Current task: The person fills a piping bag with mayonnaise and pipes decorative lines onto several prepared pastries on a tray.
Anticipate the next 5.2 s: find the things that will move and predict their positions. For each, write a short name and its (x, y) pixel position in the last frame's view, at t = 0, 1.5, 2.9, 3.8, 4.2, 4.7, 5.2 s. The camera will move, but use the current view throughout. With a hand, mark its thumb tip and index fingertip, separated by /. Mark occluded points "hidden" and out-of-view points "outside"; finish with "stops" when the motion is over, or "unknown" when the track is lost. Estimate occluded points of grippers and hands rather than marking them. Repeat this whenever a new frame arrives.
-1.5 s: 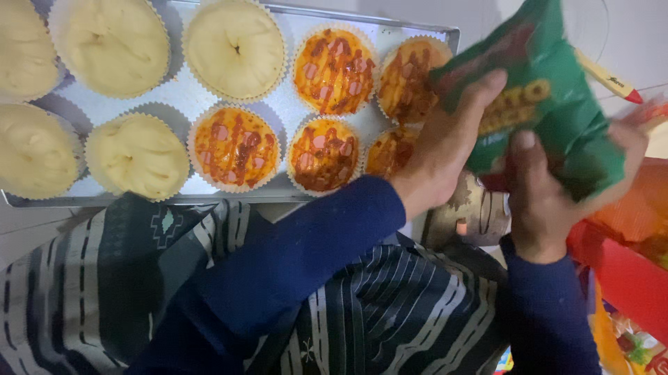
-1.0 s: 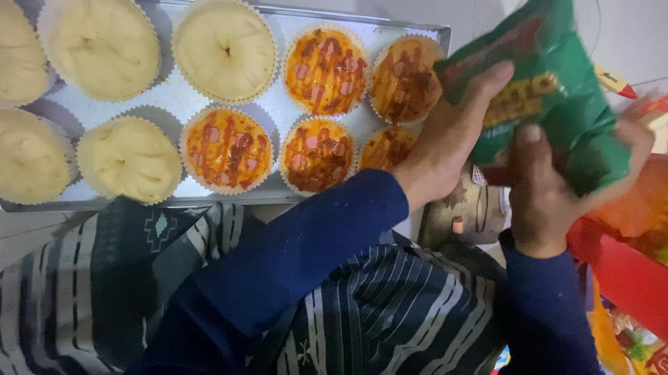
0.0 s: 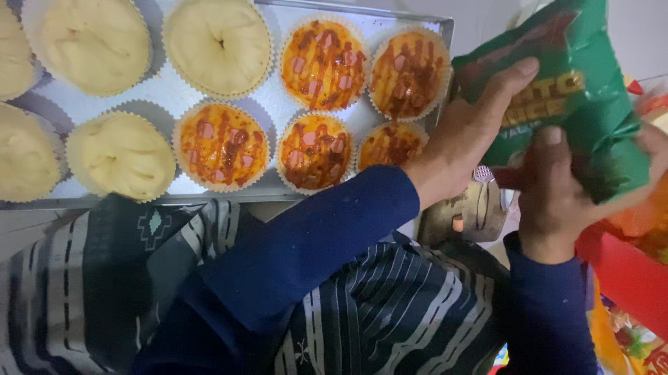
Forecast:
green tomato sauce pouch: (553, 99) (505, 106) outside outside outside (635, 356) (630, 350)
left hand: (525, 67)/(533, 61) (481, 81)/(480, 65) outside outside outside outside outside/(563, 372)
right hand: (557, 134)/(617, 133) (502, 158)/(579, 149) outside outside outside outside/(664, 373) outside

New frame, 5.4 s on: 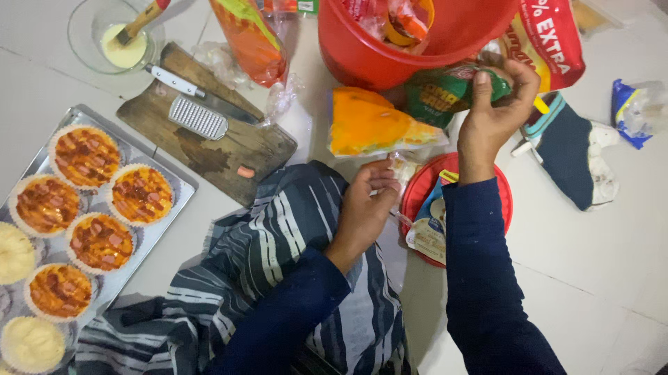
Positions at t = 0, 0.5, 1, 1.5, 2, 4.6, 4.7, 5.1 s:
green tomato sauce pouch: (451, 94) (450, 95) (433, 99) (445, 100) (437, 95) (402, 128) stops
red and yellow Mamayo mayonnaise pouch: (527, 50) (527, 50) (527, 50) (527, 50) (527, 50) (437, 150) (343, 173) (231, 194)
left hand: (395, 188)/(391, 163) (392, 185)/(376, 159) (391, 186)/(375, 160) (389, 188)/(372, 158) (389, 188)/(372, 157) outside/(54, 339) outside outside
right hand: (485, 72)/(506, 66) (485, 76)/(495, 75) (465, 80)/(467, 59) (491, 86)/(483, 88) (473, 76)/(476, 73) (361, 200)/(434, 186) (311, 200)/(371, 188) (197, 260)/(173, 236)

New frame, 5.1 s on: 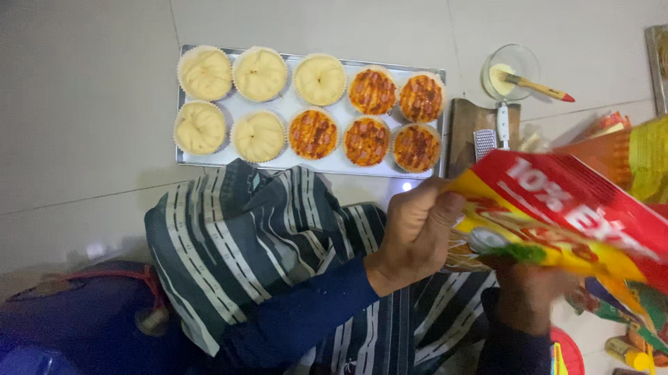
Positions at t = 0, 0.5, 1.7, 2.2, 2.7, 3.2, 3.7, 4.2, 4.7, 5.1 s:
red and yellow Mamayo mayonnaise pouch: (538, 229) (391, 164) (387, 179) (377, 170) (418, 191) (425, 192) (423, 194) (409, 182) (386, 174) (379, 168)
left hand: (454, 196)/(469, 196) (336, 155)/(357, 154) (337, 149)/(356, 136) (323, 146)/(348, 138) (367, 172)/(362, 147) (376, 178)/(363, 145) (374, 175)/(357, 143) (377, 175)/(360, 144) (366, 171)/(352, 149) (359, 162)/(351, 146)
right hand: (504, 242)/(549, 228) (400, 244)/(402, 198) (397, 235)/(405, 202) (396, 228)/(403, 196) (424, 246)/(441, 214) (427, 244)/(441, 216) (428, 252)/(439, 228) (412, 230)/(424, 206) (386, 225)/(401, 191) (388, 211)/(397, 190)

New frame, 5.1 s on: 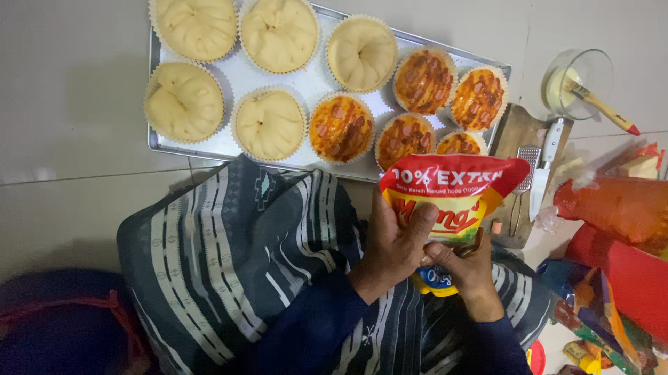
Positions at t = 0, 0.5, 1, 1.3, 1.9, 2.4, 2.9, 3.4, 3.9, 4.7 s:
red and yellow Mamayo mayonnaise pouch: (447, 217) (427, 182) (400, 167) (401, 167) (391, 162) (438, 193) (504, 257) (594, 336) outside outside
left hand: (434, 216)/(415, 180) (403, 163)/(386, 139) (379, 147)/(369, 136) (370, 148)/(366, 138) (356, 146)/(359, 133) (390, 185)/(392, 154) (503, 280)/(524, 221) (609, 333)/(597, 303) outside outside
right hand: (427, 246)/(437, 218) (415, 208)/(423, 187) (388, 197)/(396, 180) (405, 202)/(404, 181) (405, 199)/(406, 175) (424, 228)/(430, 195) (440, 263)/(447, 221) (531, 365)/(529, 299) outside outside/(524, 349)

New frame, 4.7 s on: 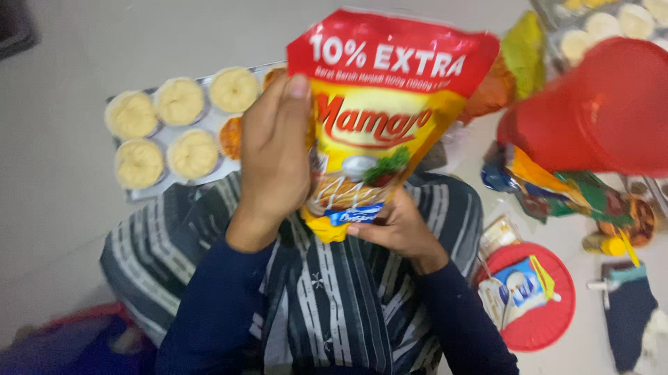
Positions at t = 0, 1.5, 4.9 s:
red and yellow Mamayo mayonnaise pouch: (376, 125) (435, 195) hidden
left hand: (302, 83)/(324, 103) (383, 204)/(404, 190) unknown
right hand: (349, 233)/(352, 185) (496, 171)/(481, 153) (658, 125)/(654, 129)

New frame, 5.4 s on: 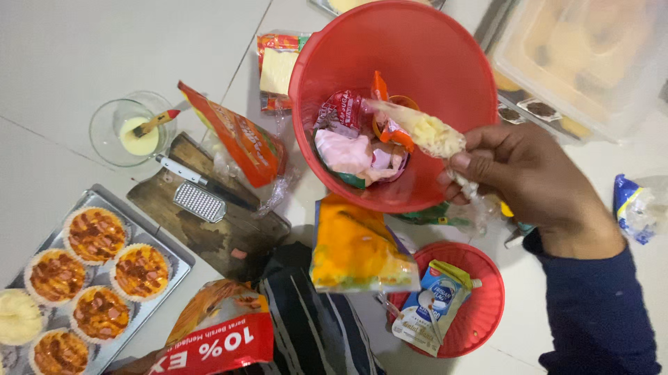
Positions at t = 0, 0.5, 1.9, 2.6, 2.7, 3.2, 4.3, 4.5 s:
clear piping bag with mayonnaise: (433, 135) (629, 227) (416, 256) outside outside (372, 264) (253, 348) (229, 373)
right hand: (453, 162)/(448, 165) (633, 282)/(620, 243) (401, 289)/(405, 236) outside outside (360, 296)/(362, 238) (261, 374)/(262, 370) outside/(235, 367)

